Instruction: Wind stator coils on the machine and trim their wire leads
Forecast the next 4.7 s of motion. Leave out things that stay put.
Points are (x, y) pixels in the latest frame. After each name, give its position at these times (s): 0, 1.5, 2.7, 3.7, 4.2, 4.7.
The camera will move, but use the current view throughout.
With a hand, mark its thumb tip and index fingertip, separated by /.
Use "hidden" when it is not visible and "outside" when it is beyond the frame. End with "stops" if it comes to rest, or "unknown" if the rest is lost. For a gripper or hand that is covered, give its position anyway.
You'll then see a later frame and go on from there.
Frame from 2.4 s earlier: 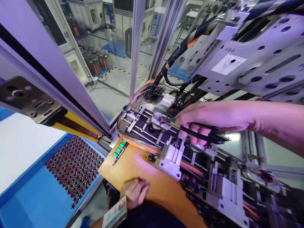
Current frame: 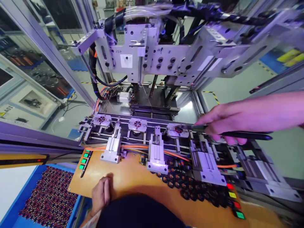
black-handled wire cutters: hidden (295, 132) (291, 138) (136, 186) stops
left hand: (108, 181)/(110, 180) (111, 180)/(106, 173) (112, 180)/(106, 173) (127, 196)/(130, 190) (98, 131)/(100, 121) (102, 129)/(105, 124)

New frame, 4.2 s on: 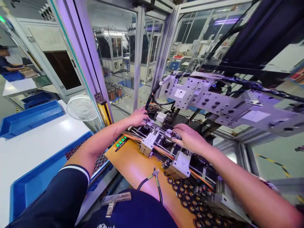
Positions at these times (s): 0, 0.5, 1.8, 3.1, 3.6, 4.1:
copper-wound stator: (147, 120) (148, 121) (154, 165) (129, 157) (134, 157) (134, 157)
copper-wound stator: (173, 134) (171, 133) (172, 179) (137, 164) hidden hidden
copper-wound stator: (266, 185) (266, 185) (266, 185) (266, 185) (261, 181) (254, 179)
left hand: (145, 124)/(149, 119) (146, 125)/(148, 123) (160, 176)/(153, 155) (132, 158)/(131, 152) (185, 155)/(186, 147) (206, 157)/(209, 154)
right hand: (174, 139)/(173, 132) (172, 138)/(170, 138) (171, 186)/(180, 175) (137, 164)/(137, 165) (260, 183)/(258, 175) (263, 188)/(253, 178)

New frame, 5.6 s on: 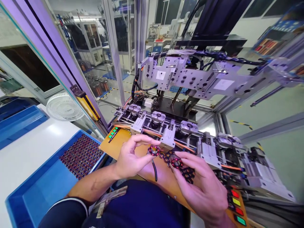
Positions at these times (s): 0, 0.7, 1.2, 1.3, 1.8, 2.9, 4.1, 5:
copper-wound stator: (154, 151) (152, 152) (150, 150) (150, 152) (131, 148) hidden hidden hidden
copper-wound stator: (175, 161) (175, 160) (177, 158) (178, 158) (156, 156) hidden hidden hidden
bare black stator core: hidden hidden hidden hidden hidden (191, 181) (146, 122) (136, 108)
left hand: (156, 155)/(152, 141) (157, 156)/(152, 141) (150, 150)/(148, 149) (148, 148)/(147, 149) (134, 152)/(128, 151) (138, 155)/(137, 150) (137, 159)/(135, 146) (132, 151)/(132, 146)
right hand: (175, 166)/(178, 160) (174, 164)/(178, 154) (183, 156)/(172, 157) (184, 154)/(173, 154) (156, 160)/(156, 161) (187, 183)/(186, 181) (146, 123)/(146, 126) (136, 108)/(136, 110)

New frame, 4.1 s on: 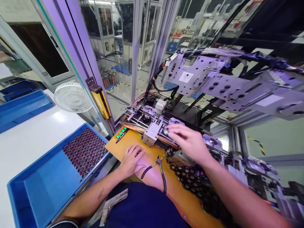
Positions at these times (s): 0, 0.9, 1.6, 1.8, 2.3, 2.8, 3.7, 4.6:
bare black stator core: (167, 131) (150, 109) stops
bare black stator core: hidden hidden hidden hidden hidden (188, 189) (190, 135) (178, 121)
left hand: (146, 167)/(145, 152) (140, 156)/(141, 151) (133, 139)/(133, 132) (146, 121)/(147, 113) (152, 116)/(153, 106) (171, 181)/(174, 174) (143, 155)/(141, 143) (135, 150)/(132, 140)
right hand: (168, 133)/(166, 135) (151, 110)/(150, 111) (160, 112)/(152, 108) (186, 134)/(177, 123) (198, 204)/(196, 196) (189, 192)/(185, 189) (189, 137)/(185, 137) (179, 123)/(177, 125)

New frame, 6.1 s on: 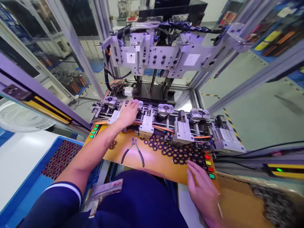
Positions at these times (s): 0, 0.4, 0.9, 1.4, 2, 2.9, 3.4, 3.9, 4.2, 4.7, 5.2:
bare black stator core: hidden (179, 159) (148, 160) (150, 137) (166, 107) stops
bare black stator core: hidden hidden hidden hidden hidden hidden hidden hidden (156, 147) (167, 157) (159, 153)
left hand: (137, 111)/(139, 103) (138, 121)/(137, 109) (149, 168)/(151, 155) (131, 155)/(130, 141) (118, 142)/(118, 135) (129, 135)/(131, 129) (163, 116)/(167, 110) (163, 116)/(167, 110) (163, 117)/(168, 110) (170, 149)/(170, 138) (161, 161)/(162, 148)
right hand: (187, 170)/(185, 164) (175, 163)/(175, 161) (151, 166)/(149, 166) (151, 139)/(148, 141) (168, 107)/(165, 109) (176, 112)/(167, 108) (189, 165)/(185, 155) (163, 155)/(159, 151) (156, 151)/(155, 152) (167, 161)/(165, 160) (163, 157)/(158, 157)

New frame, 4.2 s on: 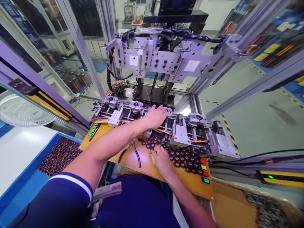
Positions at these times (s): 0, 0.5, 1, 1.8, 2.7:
bare black stator core: (153, 148) (163, 158) (154, 152) (200, 115) (198, 116)
left hand: (161, 119)/(166, 112) (166, 149)/(166, 139) (157, 161)/(158, 148) (132, 151)/(134, 148) (131, 150)/(133, 147)
right hand: (153, 152)/(151, 153) (163, 162)/(161, 160) (159, 157)/(154, 157) (203, 115)/(198, 116) (208, 121)/(197, 116)

